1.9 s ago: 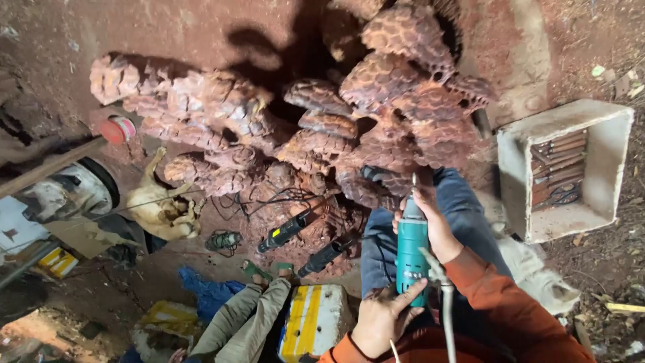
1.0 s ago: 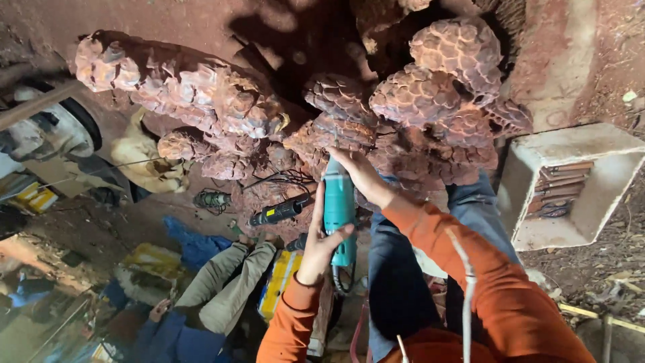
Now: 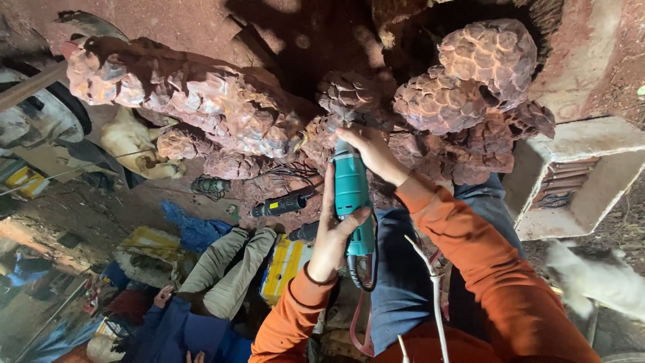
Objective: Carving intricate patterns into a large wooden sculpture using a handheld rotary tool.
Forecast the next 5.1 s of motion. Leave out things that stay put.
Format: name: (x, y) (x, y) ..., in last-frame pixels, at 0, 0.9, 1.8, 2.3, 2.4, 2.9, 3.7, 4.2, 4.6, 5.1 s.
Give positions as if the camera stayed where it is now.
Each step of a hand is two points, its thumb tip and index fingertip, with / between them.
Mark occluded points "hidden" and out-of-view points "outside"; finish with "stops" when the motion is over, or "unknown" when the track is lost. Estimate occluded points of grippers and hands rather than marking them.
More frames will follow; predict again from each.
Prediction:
teal rotary tool: (352, 192) (371, 182) (369, 180) (407, 190) (426, 177) (410, 158) (412, 161) (414, 163) (402, 195) (376, 187)
left hand: (366, 206)/(328, 163) (390, 194)/(339, 162) (391, 196)/(336, 161) (396, 216)/(387, 168) (408, 211)/(411, 176) (412, 162)/(427, 149) (418, 159)/(427, 153) (422, 161)/(431, 155) (414, 210)/(418, 203) (387, 189)/(388, 196)
right hand: (334, 132)/(338, 145) (345, 130)/(338, 134) (339, 127)/(334, 131) (371, 127)/(367, 150) (374, 113)/(371, 138) (368, 98)/(364, 116) (378, 104)/(368, 111) (370, 107)/(367, 124) (380, 128)/(375, 152) (365, 118)/(357, 139)

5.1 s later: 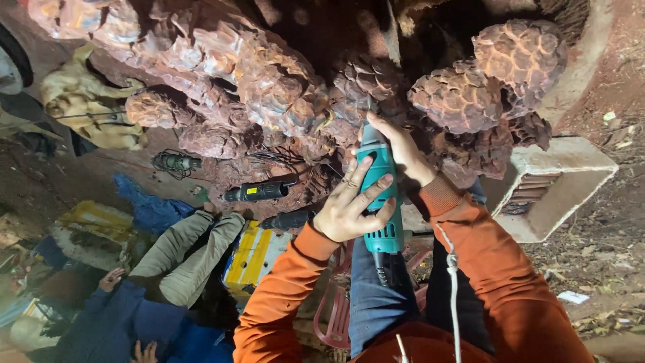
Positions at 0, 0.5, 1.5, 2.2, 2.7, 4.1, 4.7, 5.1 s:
teal rotary tool: (378, 190) (368, 191) (380, 191) (385, 196) (416, 185) (404, 200) (386, 189) (390, 193)
left hand: (392, 194)/(394, 201) (379, 191)/(379, 205) (395, 212)/(355, 169) (400, 216)/(359, 174) (432, 191)/(380, 165) (428, 218)/(383, 186) (405, 203)/(363, 175) (413, 208)/(368, 179)
right hand: (373, 117)/(360, 137) (365, 118)/(356, 124) (372, 124)/(367, 143) (370, 134)/(364, 136) (366, 125)/(373, 149) (371, 144)/(385, 161) (358, 125)/(362, 138) (363, 131)/(366, 144)

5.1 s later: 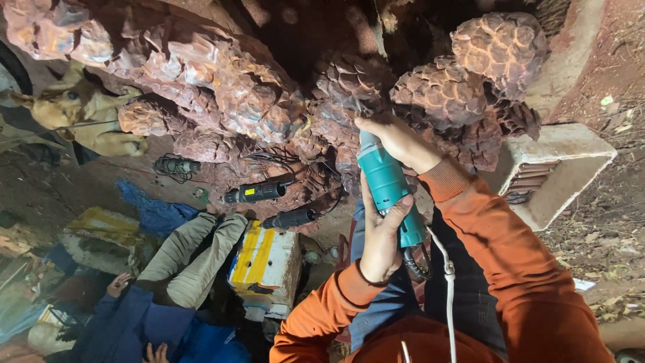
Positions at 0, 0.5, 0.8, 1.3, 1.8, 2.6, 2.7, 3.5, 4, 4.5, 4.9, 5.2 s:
teal rotary tool: (385, 183) (374, 195) (372, 185) (368, 177) (370, 176) (365, 178) (363, 178) (337, 180) (327, 185) (327, 174) (321, 174) (332, 181)
left hand: (409, 196)/(362, 170) (394, 218)/(352, 182) (391, 208)/(356, 171) (383, 200)/(350, 161) (388, 199)/(351, 161) (382, 197)/(347, 162) (384, 200)/(345, 166) (351, 204)/(322, 157) (340, 211)/(310, 164) (347, 205)/(318, 146) (338, 207)/(312, 149) (349, 212)/(318, 152)
right hand: (353, 122)/(357, 135) (357, 140)/(365, 160) (362, 132)/(373, 145) (352, 127)/(371, 123) (349, 124)/(368, 129) (344, 127)/(362, 133) (342, 134)/(358, 134) (341, 118)/(345, 134) (322, 120)/(329, 134) (341, 105)/(332, 121) (335, 104)/(327, 116) (336, 111)/(336, 126)

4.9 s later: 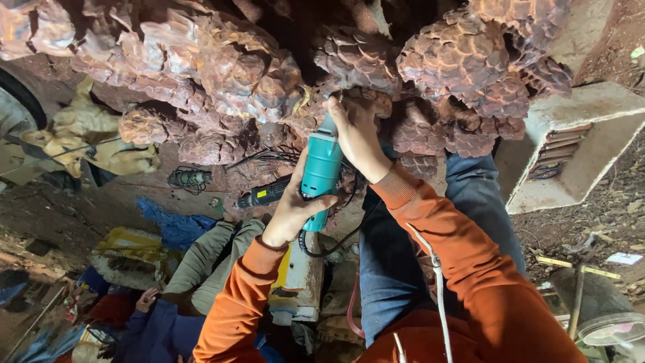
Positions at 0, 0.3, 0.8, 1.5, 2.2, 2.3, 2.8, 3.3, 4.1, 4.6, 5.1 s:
teal rotary tool: (321, 168) (333, 174) (343, 170) (342, 166) (331, 168) (335, 170) (339, 170) (350, 174) (343, 169) (352, 169) (360, 172)
left hand: (341, 201)/(311, 143) (352, 205)/(317, 146) (366, 196)/(325, 148) (358, 195)/(323, 150) (352, 191)/(311, 156) (358, 194)/(315, 158) (364, 191)/(319, 153) (373, 194)/(331, 161) (358, 195)/(321, 154) (375, 190)/(329, 156) (384, 187)/(340, 161)
right hand: (330, 94)/(324, 108) (330, 102)/(334, 117) (333, 94)/(336, 120) (331, 112)/(341, 113) (312, 112)/(325, 121) (317, 114)/(328, 128) (329, 101)/(327, 123) (332, 113)/(332, 134) (335, 105)/(345, 122) (327, 105)/(338, 130) (335, 109)/(344, 135)

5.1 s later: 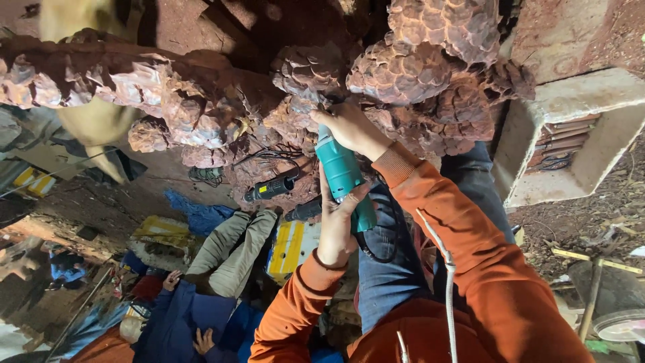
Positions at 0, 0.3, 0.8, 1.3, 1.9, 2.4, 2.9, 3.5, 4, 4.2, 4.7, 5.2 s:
teal rotary tool: (341, 171) (344, 176) (313, 181) (303, 172) (292, 169) (287, 164) (280, 172) (289, 166) (277, 157) (272, 156) (253, 145) (291, 168)
left hand: (362, 186)/(323, 161) (366, 196)/(326, 166) (333, 205)/(292, 159) (330, 203)/(294, 150) (319, 201)/(290, 144) (301, 202)/(277, 144) (307, 208)/(281, 144) (312, 202)/(288, 141) (287, 201)/(270, 135) (290, 195)/(266, 134) (258, 184)/(250, 117) (304, 211)/(289, 142)
right hand: (308, 112)/(324, 135) (313, 122)/(330, 143) (301, 120)/(312, 142) (309, 103)/(315, 132) (308, 102)/(310, 129) (306, 103)/(307, 129) (292, 112)/(298, 140) (305, 102)/(306, 125) (298, 99)/(301, 103) (290, 98)/(287, 119) (292, 95)/(280, 108) (312, 114)/(310, 133)

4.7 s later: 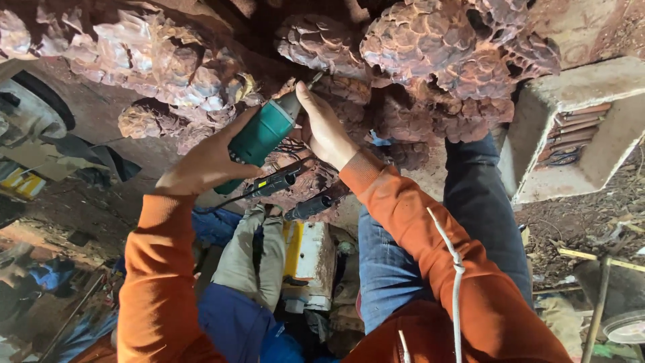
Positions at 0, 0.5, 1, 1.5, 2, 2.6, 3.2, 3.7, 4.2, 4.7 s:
teal rotary tool: (261, 134) (299, 157) (359, 227) (347, 239) (327, 234) (321, 286) (315, 286) (301, 303) (307, 287) (274, 234)
left hand: (266, 173)/(258, 105) (313, 200)/(297, 131) (371, 261)/(354, 206) (354, 286)/(346, 226) unknown
right hand: (301, 83)/(288, 98) (322, 100)/(319, 122) (363, 176)/(365, 185) (367, 194)/(363, 194) (343, 210)/(337, 187) (285, 316)/(322, 260) (309, 285)/(327, 248) (292, 290)/(308, 268) (283, 255)/(304, 223) (236, 196)/(265, 156)

